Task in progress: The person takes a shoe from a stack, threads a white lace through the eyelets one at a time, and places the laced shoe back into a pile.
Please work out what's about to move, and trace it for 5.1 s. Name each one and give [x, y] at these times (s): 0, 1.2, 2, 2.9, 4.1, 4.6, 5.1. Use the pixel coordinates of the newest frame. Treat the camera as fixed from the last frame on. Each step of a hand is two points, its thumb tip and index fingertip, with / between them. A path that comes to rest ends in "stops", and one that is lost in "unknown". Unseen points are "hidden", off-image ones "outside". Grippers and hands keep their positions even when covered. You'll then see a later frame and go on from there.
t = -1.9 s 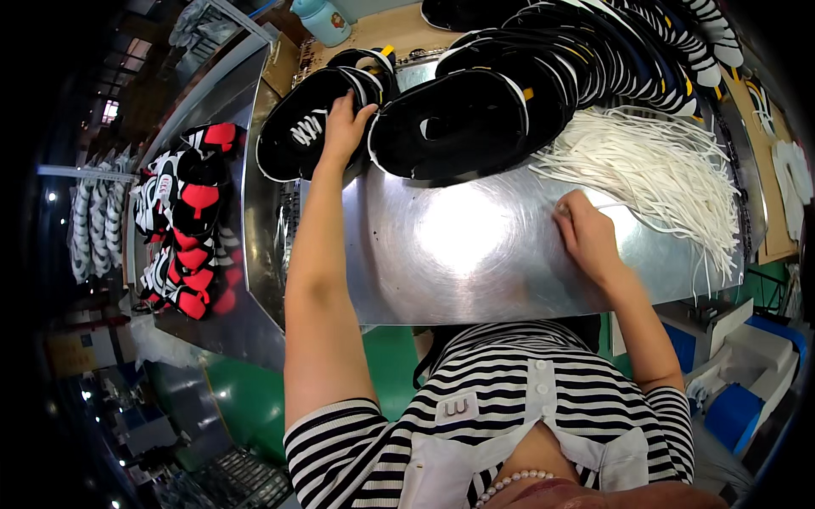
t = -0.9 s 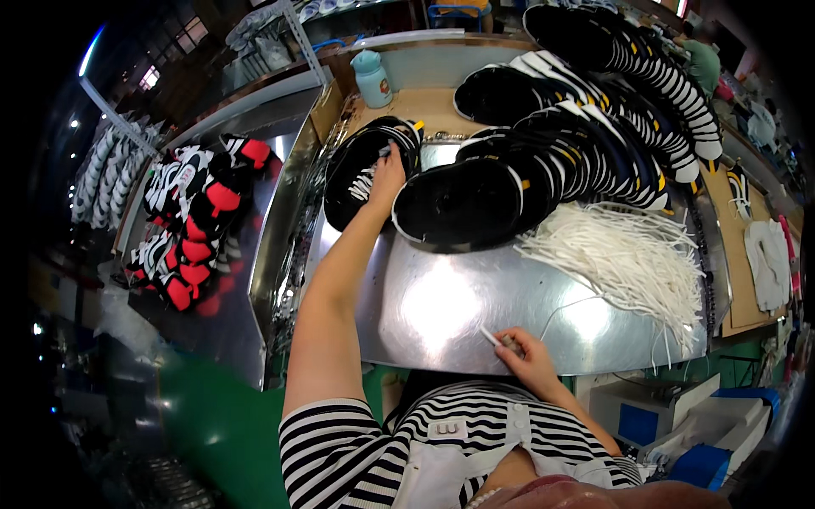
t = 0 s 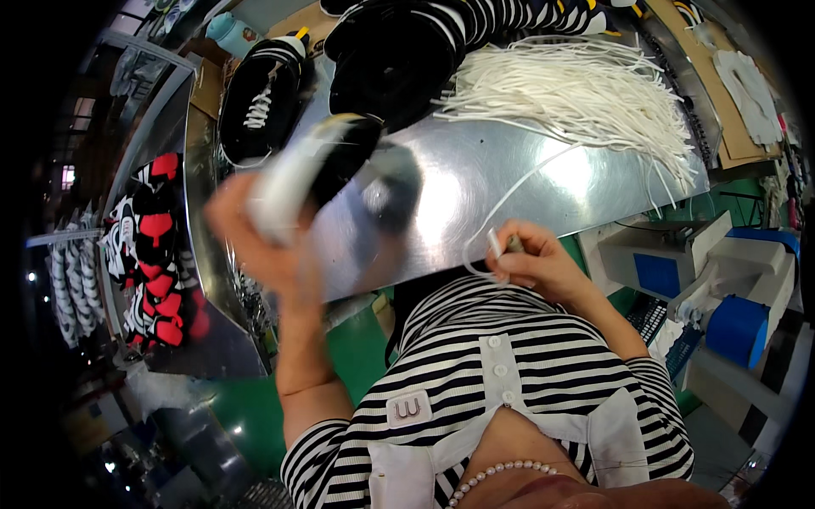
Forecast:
navy, white and yellow shoe upper: [312, 172] [416, 186] [410, 192] [414, 182] [450, 184] [458, 183] [461, 183]
white shoelace: [490, 223] [485, 233] [475, 231] [481, 244] [483, 198] [487, 190] [478, 172]
lacing hook tool with wrapped handle: [513, 244] [481, 179] [469, 188] [510, 127] [501, 151] [516, 208] [496, 203]
left hand: [298, 183]/[263, 171] [435, 173]/[448, 173] [439, 185]/[442, 179] [439, 222]/[425, 199] [466, 198]/[457, 185] [479, 184]/[466, 183] [467, 210]/[470, 186]
right hand: [500, 264]/[494, 255] [462, 185]/[460, 189] [470, 191]/[468, 190] [481, 133]/[487, 128] [474, 158]/[469, 147] [508, 210]/[516, 200] [493, 206]/[502, 200]

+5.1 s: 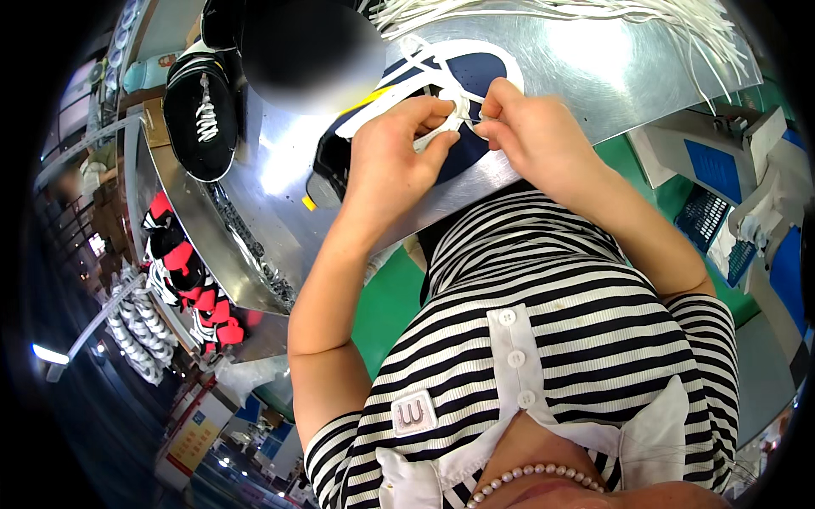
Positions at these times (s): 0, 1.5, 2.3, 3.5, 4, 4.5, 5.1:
navy, white and yellow shoe upper: [420, 115] [396, 120] [423, 104] [428, 114] [427, 123] [418, 126] [425, 124]
white shoelace: [448, 87] [460, 157] [431, 122] [478, 125] [478, 127] [477, 129] [461, 122]
lacing hook tool with wrapped handle: [484, 121] [507, 56] [583, 44] [516, 86] hidden hidden hidden
left hand: [449, 139]/[444, 108] [396, 112]/[393, 107] [356, 103]/[353, 97] [448, 95]/[435, 93] [441, 106]/[447, 106] [447, 115]/[438, 98] [442, 151]/[429, 149]
right hand: [479, 127]/[492, 114] [461, 78]/[482, 52] [537, 41]/[542, 28] [483, 92]/[492, 84] [450, 94]/[455, 71] [446, 68]/[446, 56] [467, 45]/[456, 29]

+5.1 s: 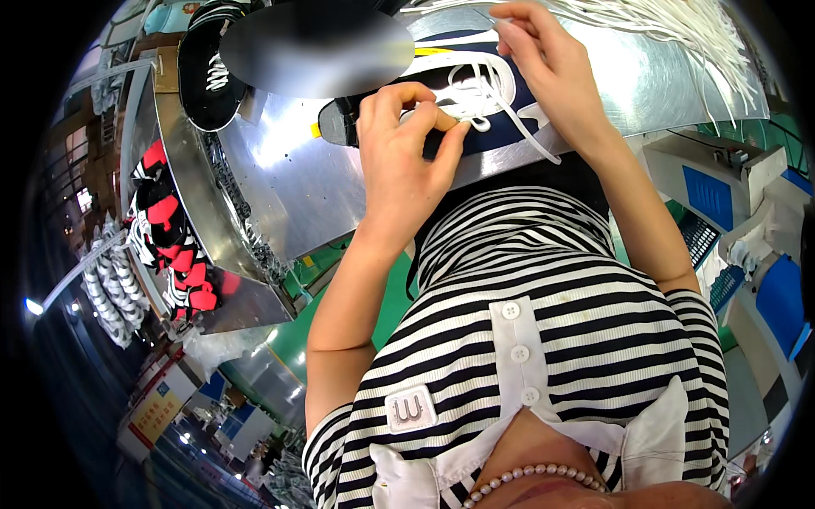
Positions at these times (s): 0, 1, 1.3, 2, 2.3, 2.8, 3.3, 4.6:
navy, white and yellow shoe upper: [446, 95] [441, 87] [440, 87] [443, 87] [447, 87] [452, 104] [442, 114] [436, 110]
white shoelace: [481, 99] [475, 91] [479, 90] [484, 82] [487, 81] [485, 98] [493, 142] hidden
lacing hook tool with wrapped handle: hidden hidden hidden [510, 104] [512, 123] [504, 114] [495, 104] hidden
left hand: [458, 125]/[445, 120] [466, 117]/[444, 105] [452, 103]/[445, 96] [473, 113]/[454, 96] [473, 114]/[456, 96] [478, 138]/[464, 117] [475, 158]/[465, 146] [444, 127]/[436, 88]
right hand: [499, 29]/[491, 14] [501, 116]/[507, 101] [495, 131]/[499, 118] [508, 114]/[514, 100] [512, 125]/[519, 121] [503, 125]/[514, 118] [474, 122]/[467, 109] [449, 119]/[457, 94]

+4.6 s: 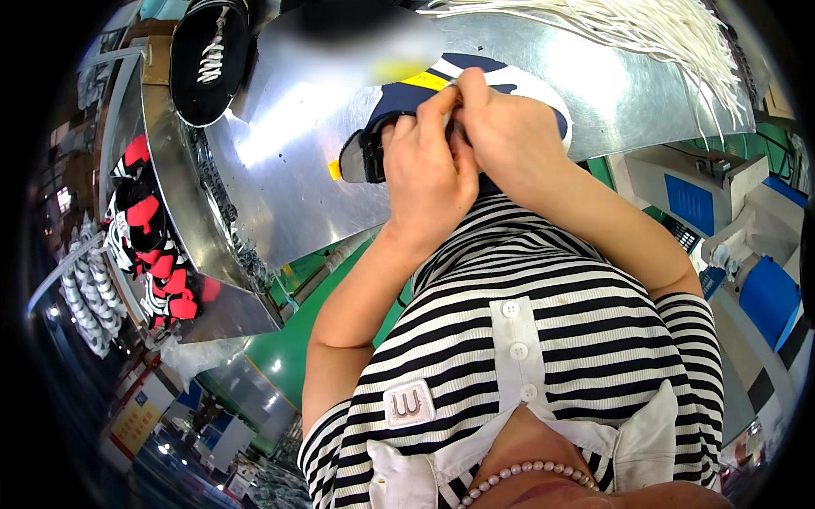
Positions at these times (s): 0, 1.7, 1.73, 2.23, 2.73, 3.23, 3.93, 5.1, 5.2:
navy, white and yellow shoe upper: [452, 115] [439, 59] [441, 57] [437, 101] [441, 96] [443, 96] [436, 108] [460, 114] [469, 119]
white shoelace: hidden [501, 78] [504, 76] [484, 103] [490, 85] [487, 83] [515, 108] [511, 122] [522, 125]
lacing hook tool with wrapped handle: hidden [542, 121] [542, 121] [536, 96] [529, 70] [525, 139] hidden hidden hidden
left hand: [457, 132]/[455, 93] [496, 124]/[492, 103] [497, 122]/[492, 101] [462, 123]/[462, 102] [477, 128]/[459, 106] [477, 124]/[456, 107] [482, 149]/[475, 139] [483, 155]/[485, 140] [491, 157]/[493, 143]
right hand: [461, 124]/[473, 100] [512, 120]/[517, 111] [512, 117]/[517, 109] [506, 128]/[503, 122] [509, 72]/[512, 51] [514, 139]/[524, 134] [516, 116]/[512, 114] unknown

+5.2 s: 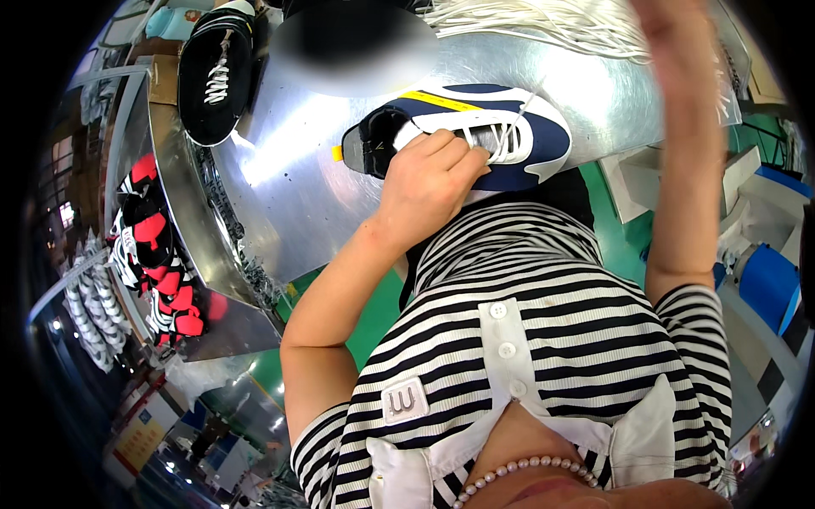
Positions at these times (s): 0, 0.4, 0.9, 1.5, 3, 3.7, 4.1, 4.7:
navy, white and yellow shoe upper: [458, 136] [439, 153] [440, 153] [436, 147] [458, 142] [472, 110] stops
white shoelace: [504, 137] [471, 154] [486, 158] [474, 170] [481, 155] [483, 120] [505, 123] [493, 95]
lacing hook tool with wrapped handle: hidden [506, 108] [500, 108] hidden [536, 143] [516, 173] [548, 155] [522, 121]
left hand: [481, 171]/[482, 157] [445, 130]/[410, 101] [474, 144]/[435, 108] [459, 142]/[441, 110] [476, 147]/[460, 100] [461, 82]/[447, 63] [471, 147]/[460, 130] [493, 144]/[464, 124]

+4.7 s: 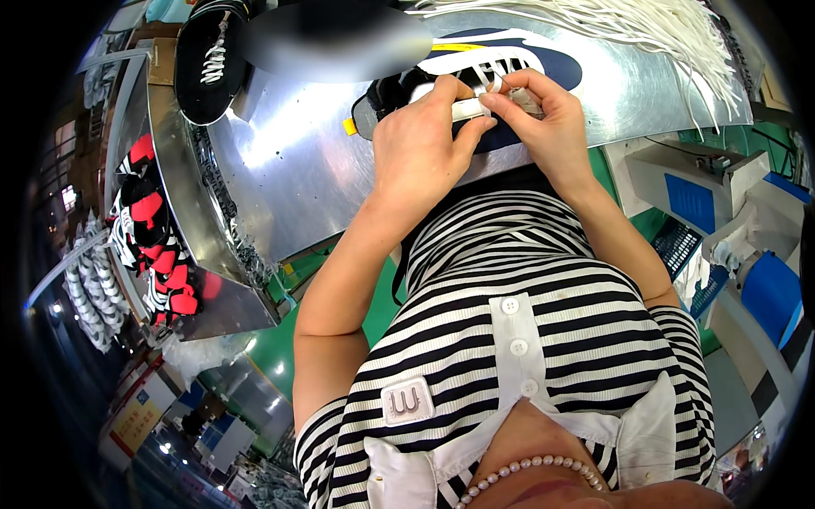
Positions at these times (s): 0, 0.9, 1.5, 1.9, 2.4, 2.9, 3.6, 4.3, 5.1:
navy, white and yellow shoe upper: [469, 89] [468, 84] [472, 115] [455, 122] [196, 113] [201, 78] stops
navy, white and yellow shoe upper: outside outside outside outside outside outside [397, 86] [372, 133] [397, 94]
white shoelace: [497, 76] [483, 77] [505, 109] [504, 117] [330, 75] [197, 80] stops
white shoelace: hidden hidden hidden hidden hidden hidden [660, 267] [526, 91] [477, 125]
lacing hook tool with wrapped handle: [522, 101] [542, 80] [554, 67] [546, 76] [486, 0] outside hidden hidden [483, 94]
left hand: [490, 123]/[461, 102] [485, 123]/[483, 99] [468, 163]/[450, 144] [414, 198]/[361, 177] [219, 89]/[217, 91] [281, 31]/[261, 32] [508, 154]/[522, 137] [338, 124]/[341, 129] [421, 86]/[447, 86]
right hand: [485, 97]/[495, 97] [483, 106]/[497, 108] [528, 65]/[529, 61] [530, 77]/[523, 80] [481, 4]/outside [472, 5]/outside [781, 359]/[790, 339] [416, 98]/[421, 87] [454, 98]/[451, 102]

